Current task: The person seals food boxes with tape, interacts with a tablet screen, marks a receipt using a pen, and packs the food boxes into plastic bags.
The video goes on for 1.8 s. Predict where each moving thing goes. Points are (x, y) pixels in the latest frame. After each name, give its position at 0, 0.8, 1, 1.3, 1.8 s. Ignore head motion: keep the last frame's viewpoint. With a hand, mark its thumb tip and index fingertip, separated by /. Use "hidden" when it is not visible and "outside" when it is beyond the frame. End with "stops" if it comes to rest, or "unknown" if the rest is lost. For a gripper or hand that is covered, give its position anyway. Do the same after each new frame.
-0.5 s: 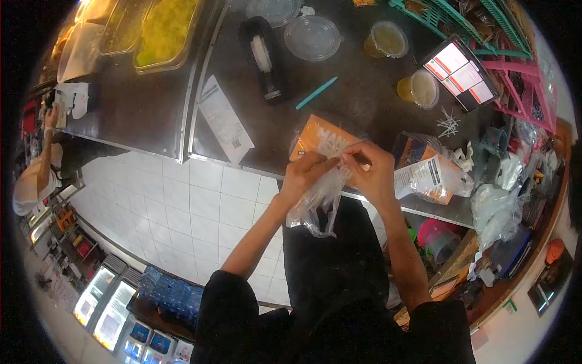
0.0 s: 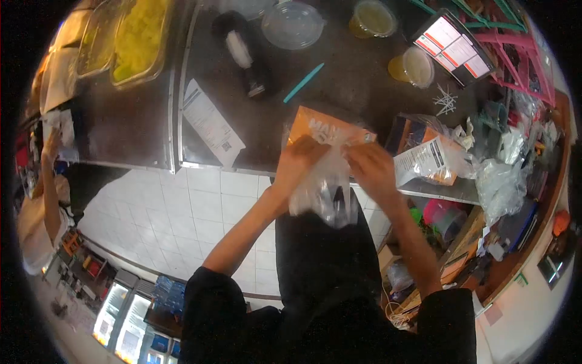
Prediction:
left hand: (324, 169)/(326, 154) (339, 136)/(340, 125) stops
right hand: (349, 159)/(348, 150) (339, 164)/(340, 151) (340, 155)/(339, 149) stops

